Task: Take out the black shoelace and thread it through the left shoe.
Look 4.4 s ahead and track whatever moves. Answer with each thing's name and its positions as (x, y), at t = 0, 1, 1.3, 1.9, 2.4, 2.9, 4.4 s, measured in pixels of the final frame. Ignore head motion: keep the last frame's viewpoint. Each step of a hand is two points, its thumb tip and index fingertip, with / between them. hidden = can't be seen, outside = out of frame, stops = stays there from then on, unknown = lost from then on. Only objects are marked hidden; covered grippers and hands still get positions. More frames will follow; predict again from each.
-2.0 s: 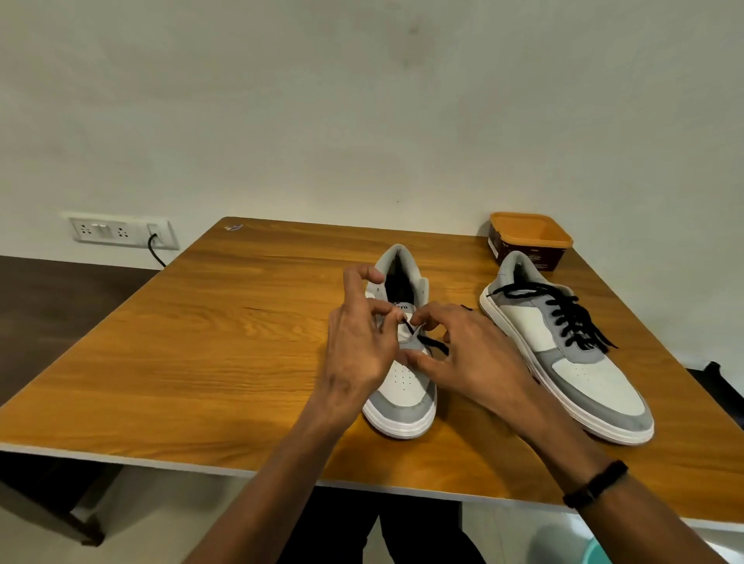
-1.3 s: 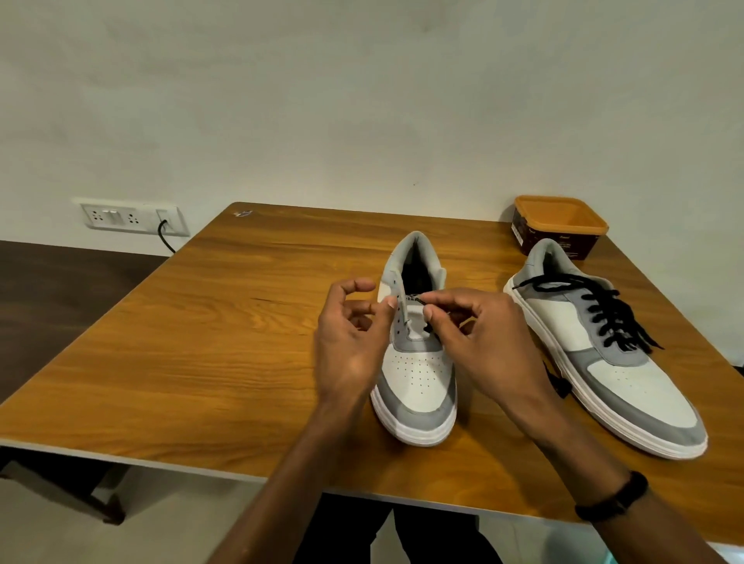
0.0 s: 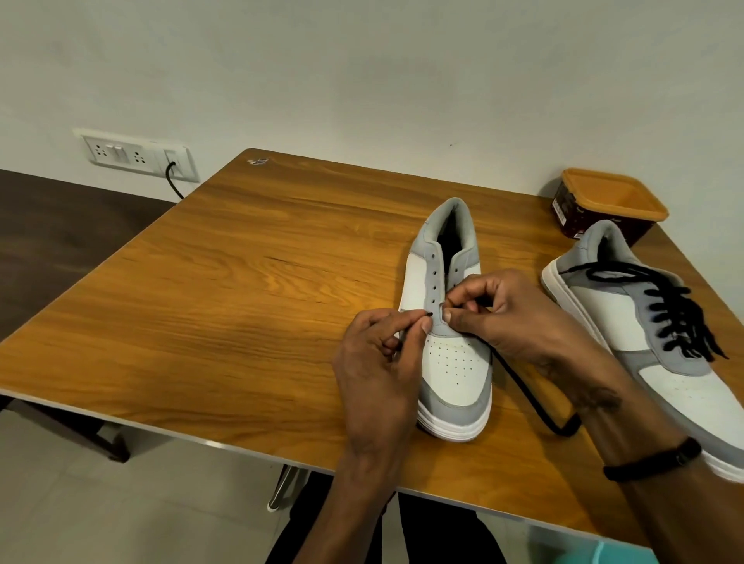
black shoelace: (532, 401) (363, 285) (449, 313) (352, 282) (368, 310) (465, 312) outside
left hand: (422, 321)/(422, 309) (199, 235)/(216, 236) (426, 307)/(416, 286) (221, 246)/(216, 251) (425, 308)/(414, 312) (417, 296)/(404, 305) unknown
right hand: (441, 318)/(438, 317) (431, 356)/(452, 306) (431, 356)/(452, 299) (430, 351)/(456, 294) (500, 315)/(489, 289) (539, 337)/(553, 278) unknown

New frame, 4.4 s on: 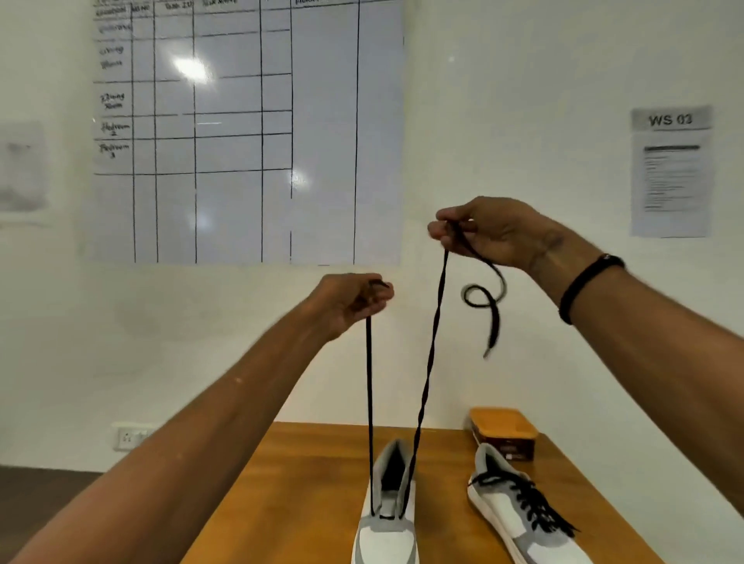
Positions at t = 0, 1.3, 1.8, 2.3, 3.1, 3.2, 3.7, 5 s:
black shoelace: (428, 372) (355, 505) (364, 474) (419, 344) (439, 315) (459, 398) (387, 502) (386, 514)
left hand: (370, 296)/(381, 285) (324, 482)/(320, 488) (340, 357)/(355, 354) (361, 211)/(368, 220) (372, 182)/(360, 174) (361, 232)/(341, 202) (372, 515)/(366, 515) (343, 480)/(336, 480)
right hand: (446, 225)/(440, 224) (374, 530)/(383, 483) (415, 426)/(413, 429) (425, 198)/(405, 187) (430, 185)/(425, 179) (438, 249)/(432, 246) (377, 510)/(379, 481) (441, 470)/(420, 474)

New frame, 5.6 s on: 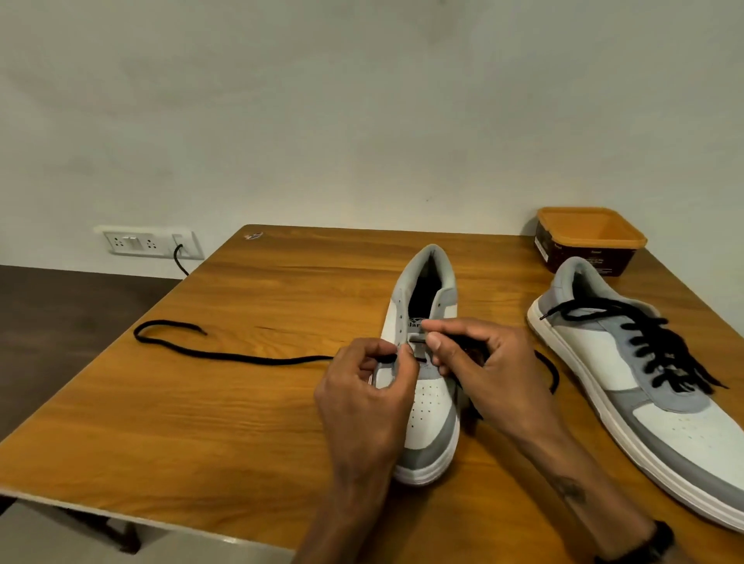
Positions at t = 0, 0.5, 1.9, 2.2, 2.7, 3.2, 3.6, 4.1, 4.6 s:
black shoelace: (308, 359) (319, 357) (327, 359) (325, 360) (346, 322) (283, 361) (335, 325) (360, 352) (339, 331)
left hand: (404, 347)/(393, 346) (393, 350)/(399, 339) (383, 350)/(386, 336) (384, 347)/(386, 333) (229, 298)/(241, 289) (384, 343)/(389, 328) (248, 289)/(244, 282) (382, 346)/(381, 335) (296, 298)/(295, 305)
right hand: (434, 337)/(426, 319) (414, 333)/(407, 330) (411, 342)/(423, 340) (407, 339)/(422, 338) (395, 368)/(417, 341) (400, 380)/(433, 323) stops

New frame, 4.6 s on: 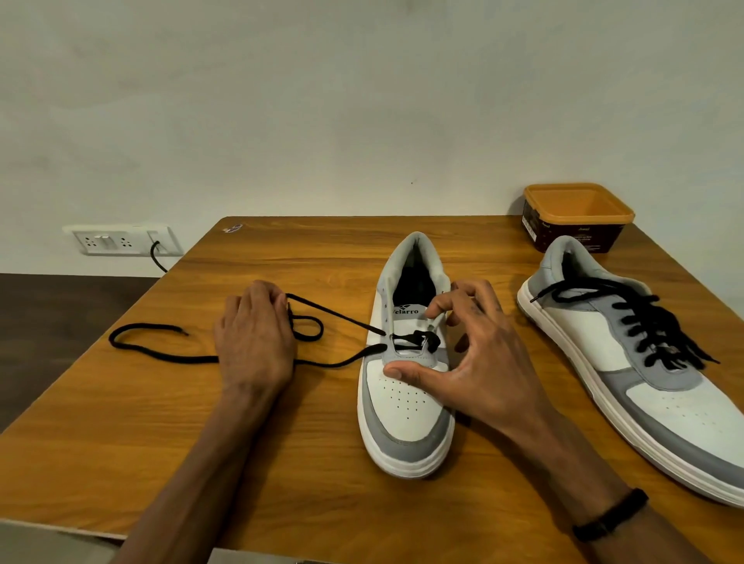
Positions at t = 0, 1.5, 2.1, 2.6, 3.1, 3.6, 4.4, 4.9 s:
black shoelace: (325, 326) (272, 342) (299, 346) (321, 440) (385, 294) (403, 398) (384, 366) (286, 346)
white and grey sneaker: (408, 357) (403, 357) (403, 357) (410, 373) (410, 373) (410, 373) (410, 373) (409, 365)
left hand: (278, 294)/(278, 301) (366, 337)/(362, 325) (344, 376)/(341, 360) (394, 305)/(409, 257) (325, 292)/(323, 287) (439, 332)/(442, 310) (426, 363)/(431, 345) (408, 322)/(409, 315)
right hand: (389, 372)/(423, 312) (394, 360)/(413, 313) (391, 365)/(419, 314) (411, 316)/(385, 323) (573, 290)/(558, 277) (471, 329)/(465, 316) (445, 359)/(446, 349) (394, 379)/(432, 318)

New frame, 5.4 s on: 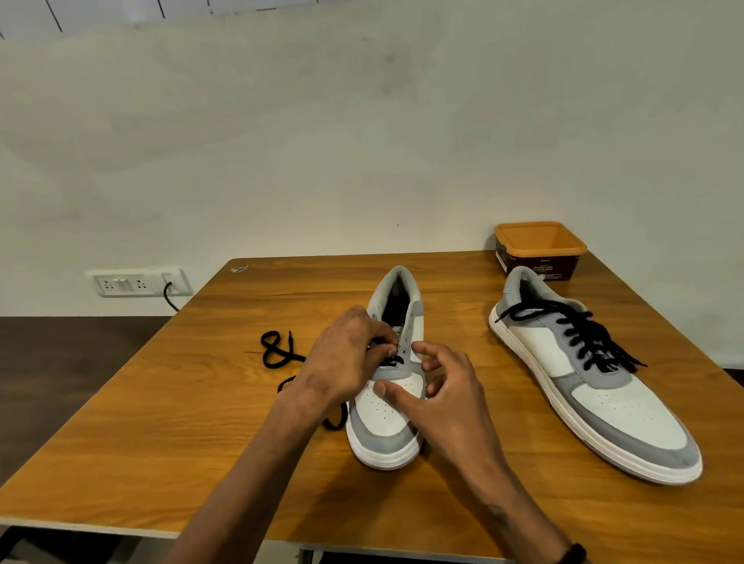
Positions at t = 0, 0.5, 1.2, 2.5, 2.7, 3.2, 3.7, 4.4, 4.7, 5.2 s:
black shoelace: (293, 363) (293, 372) (303, 365) (393, 353) (396, 351) (401, 352) (385, 358) (398, 356) (398, 354) (415, 365)
white and grey sneaker: (389, 370) (391, 369) (391, 368) (389, 372) (388, 374) (386, 375) (386, 375) (382, 384) stops
left hand: (395, 341)/(398, 337) (396, 340)/(393, 329) (393, 340)/(391, 340) (400, 390)/(367, 334) (399, 391)/(366, 332) (401, 392)/(368, 334) (400, 391)/(368, 333) (365, 356)/(368, 350) (353, 353)/(358, 362) (363, 349)/(357, 329)
right hand: (380, 385)/(415, 337) (382, 383)/(416, 333) (381, 382)/(416, 332) (516, 231)/(504, 238) (433, 341)/(431, 331) (544, 228)/(516, 234) (423, 345)/(421, 348) (427, 357)/(423, 352) (461, 342)/(463, 345) (497, 298)/(478, 281)

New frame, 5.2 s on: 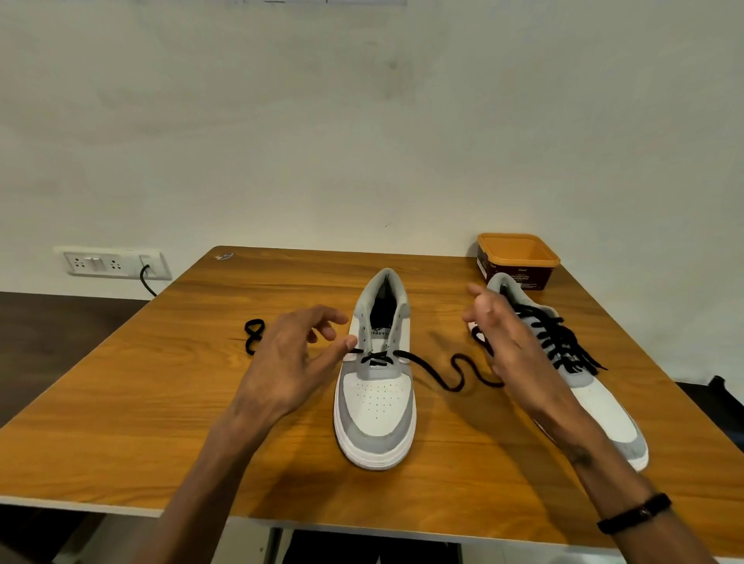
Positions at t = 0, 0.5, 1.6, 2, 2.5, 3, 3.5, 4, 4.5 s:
black shoelace: (401, 356) (418, 364) (390, 349) (378, 352) (381, 347) (390, 347) (374, 348) (355, 350) (354, 350)
left hand: (353, 338)/(347, 319) (408, 346)/(413, 334) (344, 351)/(350, 316) (352, 347)/(352, 328) (362, 333)/(364, 324) (353, 327)/(365, 301) (367, 333)/(366, 294) (370, 349)/(352, 331) (369, 345)/(357, 329)
right hand: (483, 296)/(464, 281) (413, 313)/(398, 282) (482, 370)/(470, 347) (377, 357)/(378, 328) (406, 333)/(394, 323) (420, 347)/(420, 320) (381, 333)/(378, 320) (369, 338)/(376, 328) (372, 343)/(367, 340)

